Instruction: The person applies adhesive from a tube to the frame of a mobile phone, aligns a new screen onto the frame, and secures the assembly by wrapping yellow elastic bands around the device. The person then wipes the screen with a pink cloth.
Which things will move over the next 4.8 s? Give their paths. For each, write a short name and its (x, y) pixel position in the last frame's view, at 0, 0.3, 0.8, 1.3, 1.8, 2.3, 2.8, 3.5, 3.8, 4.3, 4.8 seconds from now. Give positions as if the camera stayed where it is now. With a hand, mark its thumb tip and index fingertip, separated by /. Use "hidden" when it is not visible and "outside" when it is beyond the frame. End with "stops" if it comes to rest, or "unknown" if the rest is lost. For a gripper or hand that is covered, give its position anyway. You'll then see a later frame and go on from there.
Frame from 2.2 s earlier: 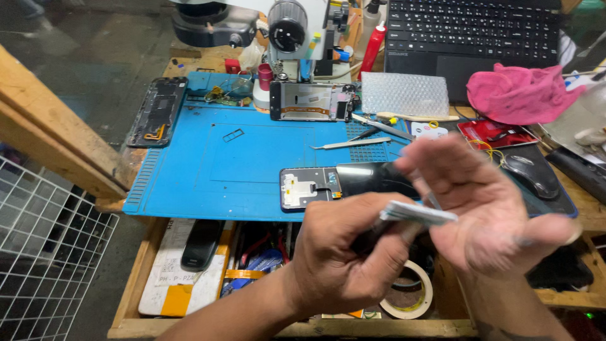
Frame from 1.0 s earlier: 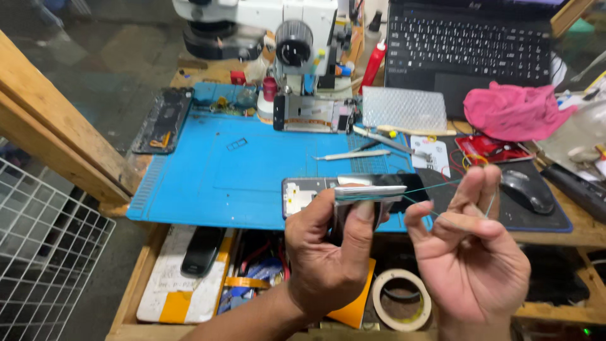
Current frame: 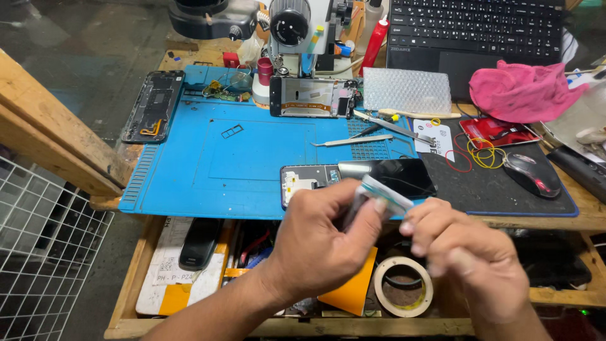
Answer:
silver B-7000 adhesive tube: (371, 202) (373, 197) (413, 235) (434, 266) (426, 264) (406, 255) (394, 253) (380, 260) (379, 277) (384, 283) (389, 241)
green elastic band: (390, 199) (392, 186) (424, 224) (431, 262) hidden hidden hidden hidden hidden hidden (395, 233)
left hand: (381, 208)/(382, 211) (385, 195)/(393, 192) (419, 225)/(416, 205) (416, 271)/(407, 254) (411, 271)/(379, 269) (386, 270)/(367, 261) (365, 277)/(363, 257) (355, 284)/(344, 270) (347, 306)/(340, 290) (346, 319)/(339, 302) (386, 231)/(387, 241)
right hand: (457, 260)/(438, 273) (513, 216)/(487, 245) (464, 215)/(478, 179) (458, 279)/(437, 232) (425, 276)/(422, 255) (406, 257)/(404, 242) (398, 251)/(391, 242) (384, 263)/(381, 257) (388, 280)/(384, 275) (391, 286)/(386, 278) (409, 266)/(401, 232)

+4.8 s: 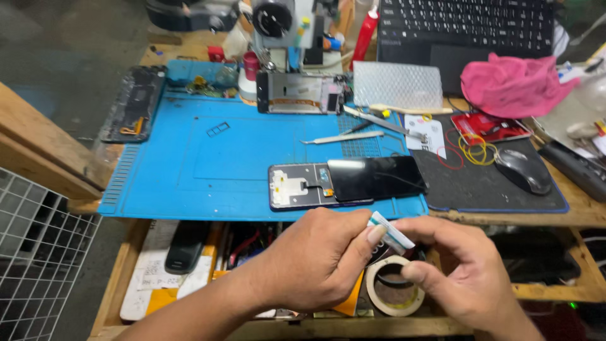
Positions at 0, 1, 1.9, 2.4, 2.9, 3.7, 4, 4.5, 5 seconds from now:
silver B-7000 adhesive tube: (383, 243) (400, 152) (343, 188) (328, 170) (328, 172) (314, 174) (323, 177) stops
green elastic band: (390, 235) (443, 147) (379, 183) (359, 162) (355, 167) (338, 176) (348, 180) stops
small white tube cap with pin: hidden hidden (272, 188) (249, 161) (255, 165) hidden hidden hidden hidden
left hand: (380, 233)/(381, 243) (406, 170)/(390, 116) (268, 199)/(256, 194) (251, 170)/(243, 157) (242, 174)/(245, 164) (262, 216)/(254, 238) (267, 217)/(257, 243) stops
right hand: (404, 267)/(396, 231) (410, 165)/(403, 138) (346, 188)/(333, 166) (327, 164)/(329, 152) (325, 168)/(332, 152) (310, 174)/(319, 152) (319, 179)/(325, 156) stops

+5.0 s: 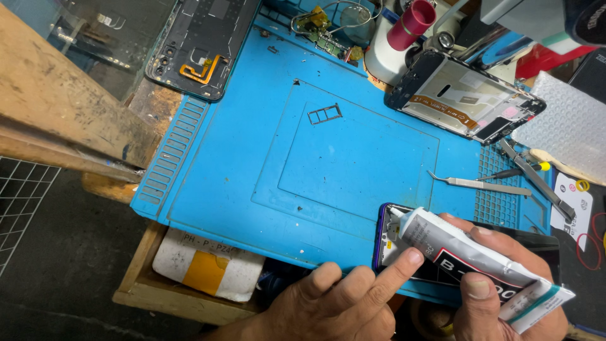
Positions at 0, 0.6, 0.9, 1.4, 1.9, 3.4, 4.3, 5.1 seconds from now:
silver B-7000 adhesive tube: (477, 264) (479, 266) (481, 266) (482, 267) (481, 268) (487, 277) (488, 281) (489, 285)
green elastic band: (535, 304) (538, 304) (542, 303) (543, 305) (543, 304) (551, 309) (554, 312) (558, 311)
left hand: (381, 291)/(353, 315) (385, 292)/(356, 319) (384, 295)/(357, 319) (383, 299)/(357, 325) (384, 296)/(356, 326) (387, 318)/(358, 333) (387, 315)/(373, 335) (392, 329)/(378, 340)
right hand: (476, 263)/(487, 228) (478, 264)/(487, 227) (480, 264)/(489, 231) (479, 262)/(488, 233) (479, 265)/(484, 235) (487, 269)/(486, 251) (490, 275)/(485, 252) (493, 279)/(482, 255)

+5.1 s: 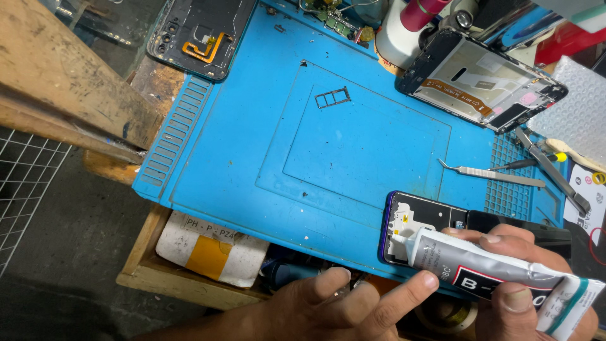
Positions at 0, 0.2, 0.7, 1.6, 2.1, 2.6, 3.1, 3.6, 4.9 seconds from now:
silver B-7000 adhesive tube: (499, 277) (501, 279) (501, 281) (502, 286) (502, 287) (505, 289) (513, 275) (500, 253) outside
green elastic band: (571, 305) (573, 306) (575, 305) (579, 307) (578, 306) (581, 304) (592, 322) (566, 290) hidden
left hand: (397, 318)/(382, 328) (401, 319)/(383, 326) (400, 319)/(386, 322) (382, 311)/(381, 325) (389, 320)/(384, 327) (385, 320)/(386, 327) (398, 312)/(392, 329) (407, 288)/(381, 310) (428, 319)/(434, 276)
right hand: (504, 271)/(492, 246) (513, 272)/(495, 244) (514, 276)/(494, 245) (516, 282)/(488, 248) (514, 282)/(487, 254) (521, 286)/(487, 255) (539, 281)/(516, 244) (498, 247)/(506, 215) outside

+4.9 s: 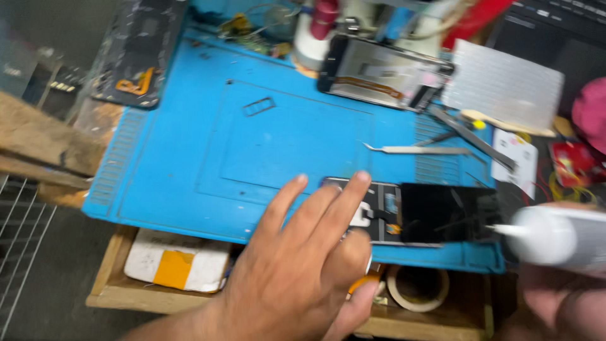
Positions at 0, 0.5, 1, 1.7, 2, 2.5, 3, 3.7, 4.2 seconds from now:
silver B-7000 adhesive tube: (566, 239) outside (598, 220) (432, 189) (432, 189) (435, 190) (436, 192) (446, 194) (457, 198)
green elastic band: hidden hidden hidden (478, 188) (478, 189) (481, 191) (482, 193) (493, 195) (503, 200)
small white tube cap with pin: hidden hidden (392, 182) (280, 195) (280, 193) (283, 191) stops
black replacement phone screen: (450, 214) (478, 232) (548, 221) (383, 190) (384, 189) (386, 188) (387, 188) stops
left hand: (366, 292)/(354, 248) (427, 260)/(449, 198) (440, 279)/(405, 210) (359, 265)/(305, 214) (360, 265)/(305, 213) (362, 263)/(306, 213) (364, 264)/(308, 212) (363, 264)/(310, 212) (360, 263)/(313, 206)
right hand: outside/(575, 211) outside outside/(579, 190) (415, 200)/(401, 165) (413, 202)/(400, 166) (416, 202)/(405, 165) (418, 204)/(407, 169) (427, 204)/(416, 170) (434, 207)/(422, 173)

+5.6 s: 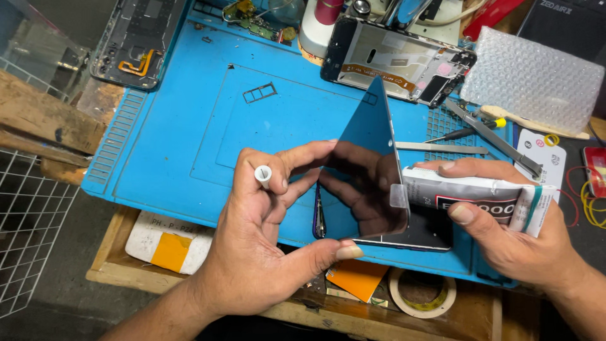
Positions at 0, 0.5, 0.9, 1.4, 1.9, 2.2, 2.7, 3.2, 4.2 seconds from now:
silver B-7000 adhesive tube: (478, 199) (486, 197) (497, 202) (505, 205) (515, 206) (526, 207) (539, 209) (546, 210) (555, 212)
green elastic band: (533, 208) (546, 209) (560, 214) (571, 219) (582, 220) (594, 222) outside outside outside
black replacement phone screen: (366, 169) (364, 166) (363, 163) (359, 160) (353, 155) (351, 153) (341, 147) (338, 148) (327, 150)
right hand: (458, 207)/(448, 172) (468, 210)/(461, 174) (483, 211)/(471, 176) (491, 215)/(480, 180) (501, 216)/(490, 181) (511, 216)/(503, 180) (524, 217)/(516, 181) (531, 221)/(521, 185) (539, 218)/(533, 184)

